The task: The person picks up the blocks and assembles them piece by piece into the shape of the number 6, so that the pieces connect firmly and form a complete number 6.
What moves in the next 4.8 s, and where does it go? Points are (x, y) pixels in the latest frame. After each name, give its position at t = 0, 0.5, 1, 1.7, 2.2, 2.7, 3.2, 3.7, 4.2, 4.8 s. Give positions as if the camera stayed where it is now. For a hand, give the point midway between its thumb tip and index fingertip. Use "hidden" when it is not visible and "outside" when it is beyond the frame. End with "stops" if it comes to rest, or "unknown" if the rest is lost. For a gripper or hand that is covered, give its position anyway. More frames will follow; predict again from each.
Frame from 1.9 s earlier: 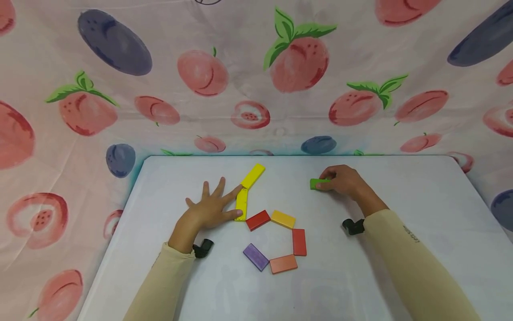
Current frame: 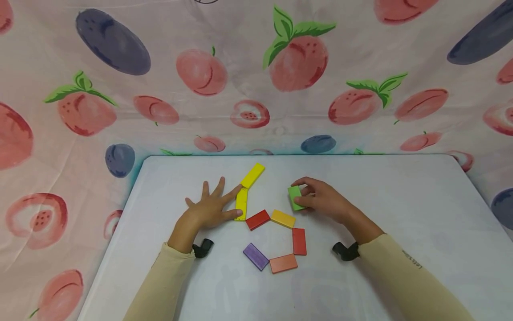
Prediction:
green rectangular block: (296, 198) (287, 202) (273, 210) (253, 222) (245, 228) (241, 231) (241, 234) (241, 234) (242, 234) hidden
right hand: (293, 194) (283, 198) (270, 206) (254, 218) (247, 223) (244, 228) (243, 229) (245, 229) (246, 231) unknown

